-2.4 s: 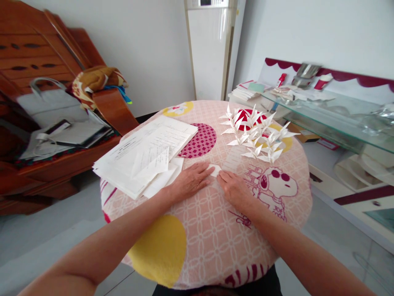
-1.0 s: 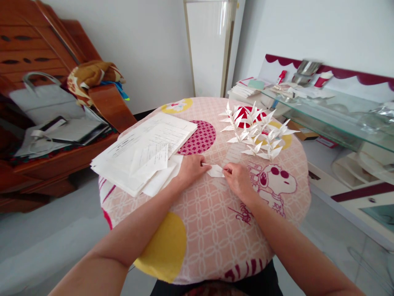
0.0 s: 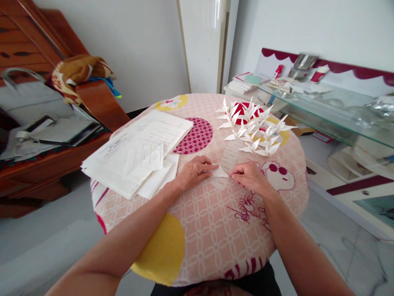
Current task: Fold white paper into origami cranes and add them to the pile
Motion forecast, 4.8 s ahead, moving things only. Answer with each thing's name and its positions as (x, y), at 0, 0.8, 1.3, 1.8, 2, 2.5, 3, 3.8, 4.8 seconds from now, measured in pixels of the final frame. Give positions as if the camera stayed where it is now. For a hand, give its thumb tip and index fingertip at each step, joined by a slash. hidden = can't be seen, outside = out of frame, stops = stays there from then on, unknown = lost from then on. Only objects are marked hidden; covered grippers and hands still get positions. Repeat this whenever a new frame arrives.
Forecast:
left hand: (211, 173)/(219, 168) (212, 174)/(221, 168) (212, 173)/(221, 168) (211, 172)/(222, 170) (211, 172)/(222, 171) (213, 176)/(222, 172) (215, 177)/(222, 172) (214, 178)/(222, 171) (223, 176)/(223, 173)
right hand: (235, 177)/(230, 179) (231, 177)/(230, 178) (231, 177)/(230, 178) (231, 176)/(231, 178) (231, 176)/(231, 179) (227, 175)/(225, 176) (226, 176)/(224, 178) (230, 176)/(227, 180) (235, 175)/(228, 178)

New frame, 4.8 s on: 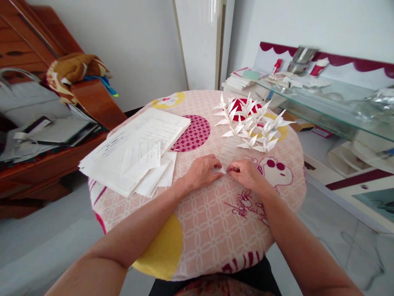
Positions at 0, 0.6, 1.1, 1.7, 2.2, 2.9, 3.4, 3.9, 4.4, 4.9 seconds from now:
white paper origami piece: (222, 170) (221, 170) (222, 170) (221, 170) (221, 170) (221, 167) (217, 164) (212, 167) stops
left hand: (221, 173)/(221, 170) (220, 174)/(221, 168) (221, 174)/(221, 169) (221, 174)/(221, 168) (221, 174)/(221, 169) (219, 170)/(218, 169) (212, 164)/(212, 166) (206, 162)/(210, 162) (206, 168)/(210, 164) (205, 170)/(210, 164)
right hand: (232, 172)/(226, 175) (230, 173)/(227, 174) (230, 173)/(227, 173) (230, 173)/(227, 173) (230, 173)/(226, 173) (227, 168)/(224, 170) (224, 173)/(215, 177) (220, 175)/(210, 177) stops

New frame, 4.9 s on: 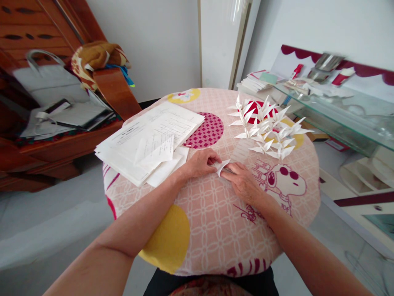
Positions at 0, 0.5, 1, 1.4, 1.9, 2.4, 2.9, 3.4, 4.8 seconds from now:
left hand: (215, 168)/(221, 163) (215, 168)/(221, 162) (214, 167)/(224, 163) (221, 164)/(222, 162) (223, 162)/(222, 155) (224, 164)/(220, 158) (216, 159)/(214, 160) (219, 161)/(217, 158) (214, 156)/(220, 153)
right hand: (230, 177)/(217, 176) (232, 177)/(220, 175) (231, 177)/(220, 177) (230, 176)/(218, 173) (229, 178)/(217, 173) (226, 179)/(217, 174) (227, 178)/(218, 175) (226, 178)/(220, 180) (229, 167)/(219, 163)

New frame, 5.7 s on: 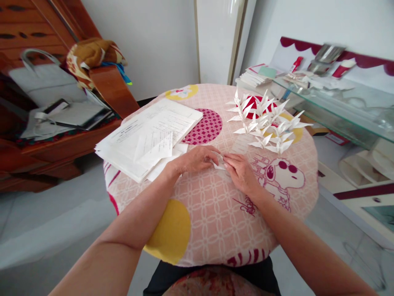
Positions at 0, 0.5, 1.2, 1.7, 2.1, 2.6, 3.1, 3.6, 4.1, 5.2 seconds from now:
left hand: (212, 165)/(219, 168) (216, 163)/(218, 165) (215, 161)/(215, 163) (219, 161)/(220, 164) (218, 160)/(224, 160) (219, 162)/(222, 162) (218, 160)/(221, 160) (211, 160)/(215, 156) (214, 156)/(215, 156) (215, 163)/(215, 155)
right hand: (226, 164)/(219, 160) (225, 168)/(223, 170) (228, 169)/(224, 170) (233, 167)/(226, 167) (231, 170)/(225, 171) (230, 169)/(227, 173) (227, 170)/(218, 171) (221, 177)/(215, 167) (221, 178)/(216, 166) (226, 175)/(220, 177)

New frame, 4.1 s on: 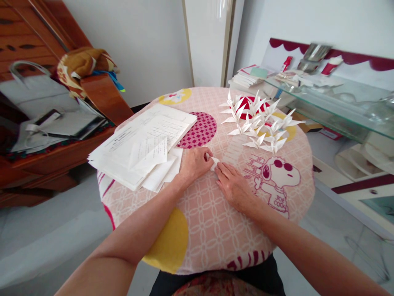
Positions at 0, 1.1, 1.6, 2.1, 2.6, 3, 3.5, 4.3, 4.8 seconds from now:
white paper origami piece: (214, 164) (214, 163) (214, 162) (220, 160) (219, 164) (219, 163) (222, 166) (228, 158) (230, 156)
left hand: (210, 158)/(211, 158) (211, 166)/(211, 158) (213, 169)/(212, 160) (220, 168)/(217, 158) (222, 167)/(220, 162) (224, 172)/(218, 162) (226, 174)/(223, 166) (229, 163)/(221, 142) (226, 160)/(221, 147)
right hand: (218, 180)/(212, 169) (222, 177)/(217, 180) (223, 175)/(220, 180) (228, 168)/(229, 163) (229, 169)/(230, 174) (226, 172)/(226, 172) (230, 167)/(226, 170) (235, 159)/(231, 164) (231, 162)/(227, 165)

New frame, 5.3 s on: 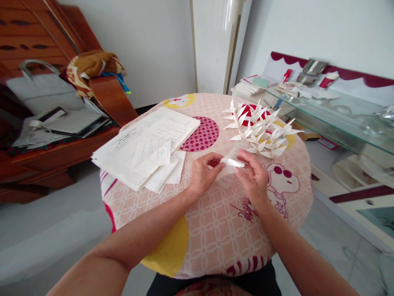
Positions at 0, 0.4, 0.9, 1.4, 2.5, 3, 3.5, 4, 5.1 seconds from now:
white paper origami piece: (232, 162) (236, 173) (237, 176) (237, 177) (232, 176) (232, 176) (233, 174) (227, 165) (225, 167)
left hand: (224, 164)/(225, 162) (232, 172)/(232, 170) (233, 174)/(233, 173) (233, 176)/(233, 175) (229, 172)/(223, 179) (230, 172)/(224, 180) (229, 171)/(222, 179) (226, 167)/(220, 168) (223, 168)/(223, 164)
right hand: (236, 168)/(238, 154) (236, 169)/(230, 166) (236, 170)/(232, 167) (237, 172)/(232, 169) (236, 170)/(233, 168) (235, 171)/(233, 169) (241, 166)/(236, 163) (232, 169)/(231, 157) (231, 172)/(226, 164)

